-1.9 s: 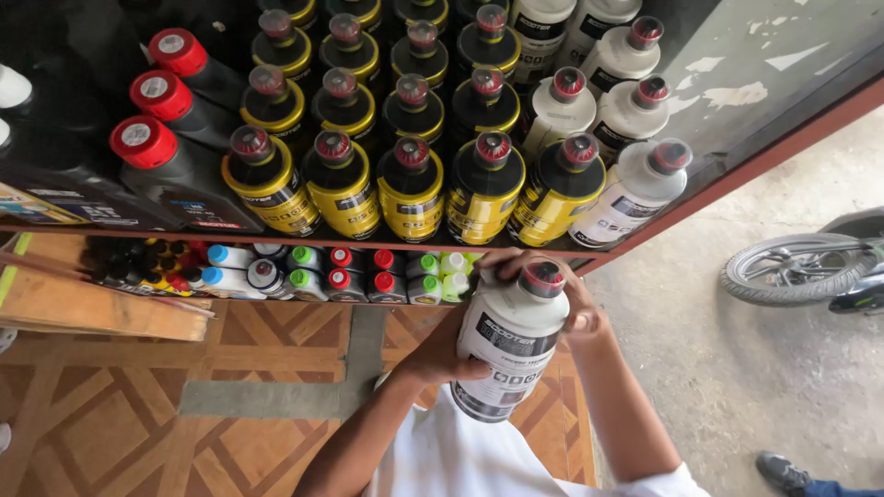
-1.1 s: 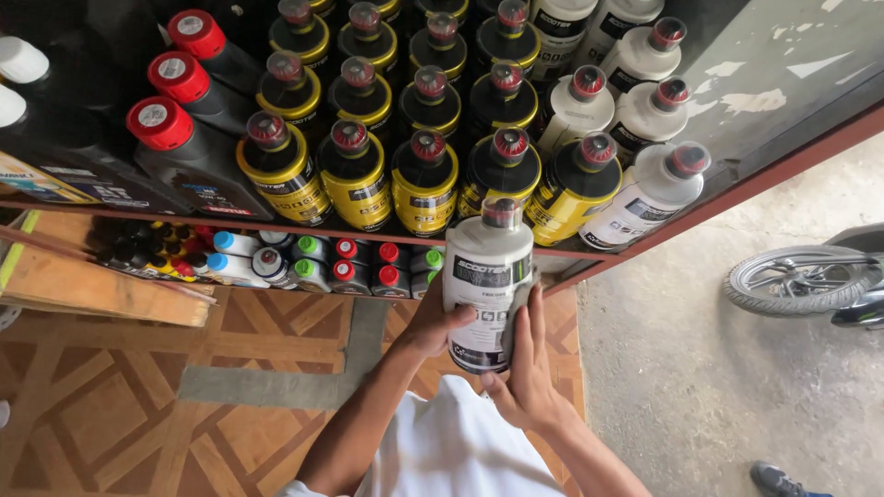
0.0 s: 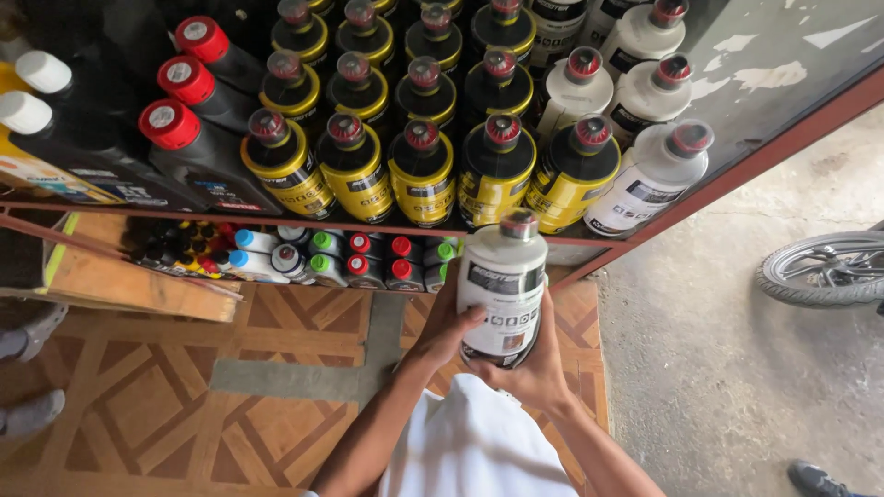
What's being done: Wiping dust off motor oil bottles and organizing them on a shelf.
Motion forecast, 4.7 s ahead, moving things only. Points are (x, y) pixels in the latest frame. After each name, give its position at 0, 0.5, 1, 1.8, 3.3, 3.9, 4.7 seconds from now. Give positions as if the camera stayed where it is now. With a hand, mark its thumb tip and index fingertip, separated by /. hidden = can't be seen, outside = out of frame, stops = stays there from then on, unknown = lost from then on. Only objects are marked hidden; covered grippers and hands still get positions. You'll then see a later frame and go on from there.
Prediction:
white oil bottle with red cap: (501, 290) (492, 288) (475, 276) (464, 273) (484, 305) (489, 294) (470, 339)
dark gray wiping cloth: hidden (514, 348) (525, 294) (513, 345) (474, 252) (490, 295) (462, 305)
left hand: (487, 313)/(475, 254) (530, 324)/(475, 247) (486, 294)/(463, 253) (478, 316)/(456, 237) (502, 365)/(480, 273) (511, 346)/(471, 265) (488, 400)/(466, 303)
right hand: (465, 378)/(534, 274) (465, 370)/(539, 285) (491, 368)/(519, 273) (524, 334)/(505, 327) (568, 295)/(517, 232) (504, 334)/(486, 326) (512, 340)/(514, 233)

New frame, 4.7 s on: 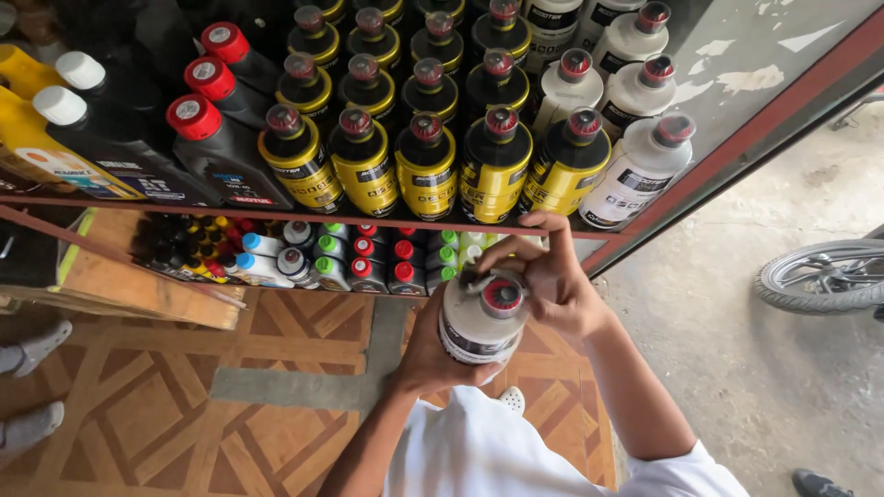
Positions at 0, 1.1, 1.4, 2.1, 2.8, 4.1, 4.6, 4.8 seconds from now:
white oil bottle with red cap: (483, 318) (514, 274) (567, 258) (565, 44) outside (573, 26) (573, 25) (574, 34)
left hand: (500, 374)/(480, 285) (541, 329)/(499, 243) (537, 330)/(540, 210) (562, 164)/outside outside (559, 73)/(556, 31) stops
right hand: (525, 308)/(526, 214) (488, 349)/(552, 275) (524, 314)/(549, 237) (574, 186)/(589, 8) outside (566, 65)/(579, 15) (563, 68)/(580, 19) (561, 18)/(580, 0)

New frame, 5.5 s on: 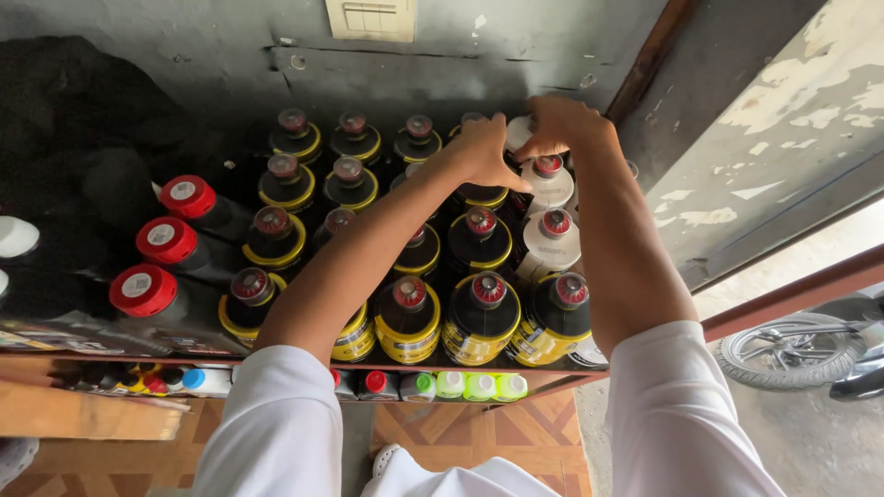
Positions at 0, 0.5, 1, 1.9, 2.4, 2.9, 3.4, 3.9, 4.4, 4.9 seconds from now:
white oil bottle with red cap: (521, 134) (521, 132) (537, 96) outside outside outside outside outside outside outside
left hand: (524, 189)/(494, 135) (531, 188)/(498, 124) (537, 114)/(522, 40) outside/(509, 427) outside outside/(478, 491) outside/(466, 481) outside/(431, 443) outside/(431, 440) outside/(447, 455)
right hand: (525, 166)/(536, 126) (514, 162)/(525, 121) (529, 91)/(568, 54) outside/(592, 407) outside outside outside outside outside outside

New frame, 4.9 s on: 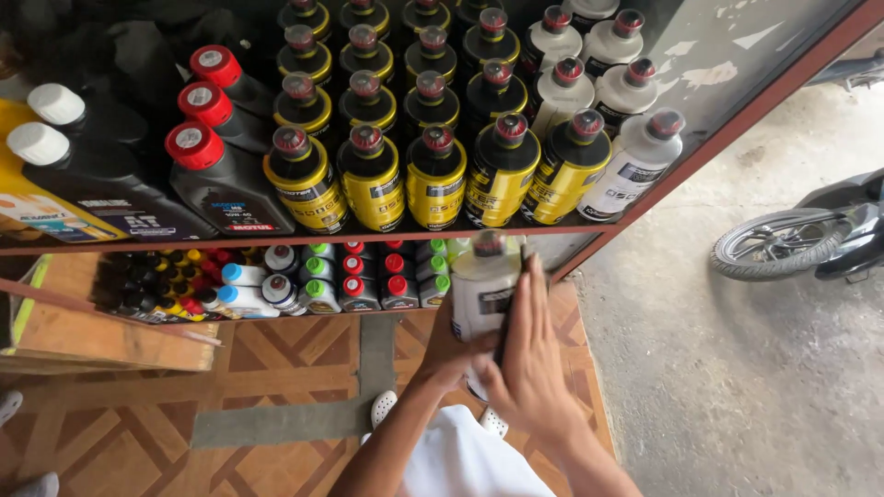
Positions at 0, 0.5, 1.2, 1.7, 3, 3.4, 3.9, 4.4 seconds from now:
white oil bottle with red cap: (485, 304) (474, 303) (462, 305) (458, 306) (464, 299) (498, 291) (491, 307) (470, 302)
dark gray wiping cloth: (508, 318) (511, 262) (478, 344) (480, 355) (487, 362) (499, 354) (530, 303) (503, 353)
left hand: (498, 342)/(479, 281) (486, 342)/(471, 280) (458, 332)/(458, 283) (453, 333)/(444, 281) (446, 319)/(456, 276) (487, 312)/(466, 238) (512, 331)/(473, 263) (458, 320)/(458, 275)
right hand: (488, 355)/(521, 277) (465, 367)/(493, 279) (491, 350)/(506, 293) (482, 367)/(502, 299) (480, 369)/(504, 298) (502, 364)/(515, 302) (513, 316)/(538, 246) (504, 365)/(485, 322)

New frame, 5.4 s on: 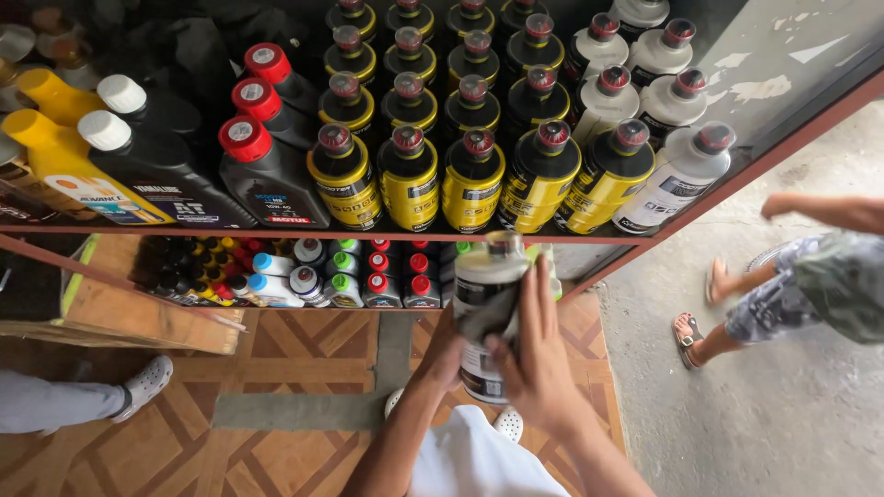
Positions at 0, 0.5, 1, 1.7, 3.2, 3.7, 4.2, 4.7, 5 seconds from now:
white oil bottle with red cap: (490, 315) (508, 323) (494, 307) (503, 305) (497, 309) (482, 309) (484, 307) (502, 331) (487, 301)
dark gray wiping cloth: (490, 312) (539, 289) (524, 353) (530, 366) (533, 373) (492, 386) (485, 352) (527, 305) (513, 371)
left hand: (491, 313)/(497, 290) (499, 332)/(506, 292) (474, 315)/(489, 275) (483, 332)/(494, 280) (489, 324)/(494, 285) (465, 325)/(476, 292) (471, 326)/(480, 293) (490, 343)/(498, 303) (465, 320)/(481, 284)
right hand: (490, 336)/(527, 270) (538, 303)/(558, 236) (525, 360)/(537, 295) (528, 372)/(527, 320) (521, 381)/(546, 321) (501, 395)/(506, 346) (498, 360)/(497, 310) (525, 320)/(551, 250) (500, 385)/(534, 323)

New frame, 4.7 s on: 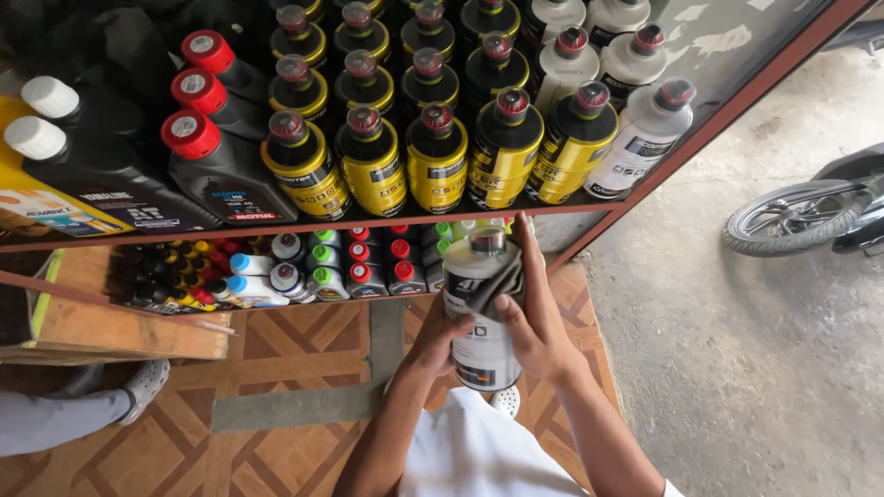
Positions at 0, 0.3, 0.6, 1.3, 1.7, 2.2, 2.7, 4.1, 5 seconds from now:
white oil bottle with red cap: (482, 311) (464, 282) (482, 287) (506, 285) (485, 286) (496, 301) (474, 295) (505, 281) (454, 280)
dark gray wiping cloth: (499, 283) (493, 350) (507, 350) (541, 321) (503, 326) (543, 269) (512, 337) (557, 282) (474, 351)
left hand: (471, 324)/(477, 283) (442, 303)/(457, 265) (463, 308)/(466, 253) (523, 315)/(480, 235) (491, 300)/(457, 244) (500, 321)/(475, 249) (459, 316)/(455, 260) (534, 317)/(493, 236) (451, 311)/(450, 260)
right hand: (498, 299)/(519, 225) (480, 366)/(511, 300) (489, 367)/(512, 290) (513, 309)/(551, 236) (495, 341)/(527, 279) (542, 298)/(538, 209) (504, 348)/(492, 279) (529, 326)/(555, 212) (470, 369)/(502, 307)

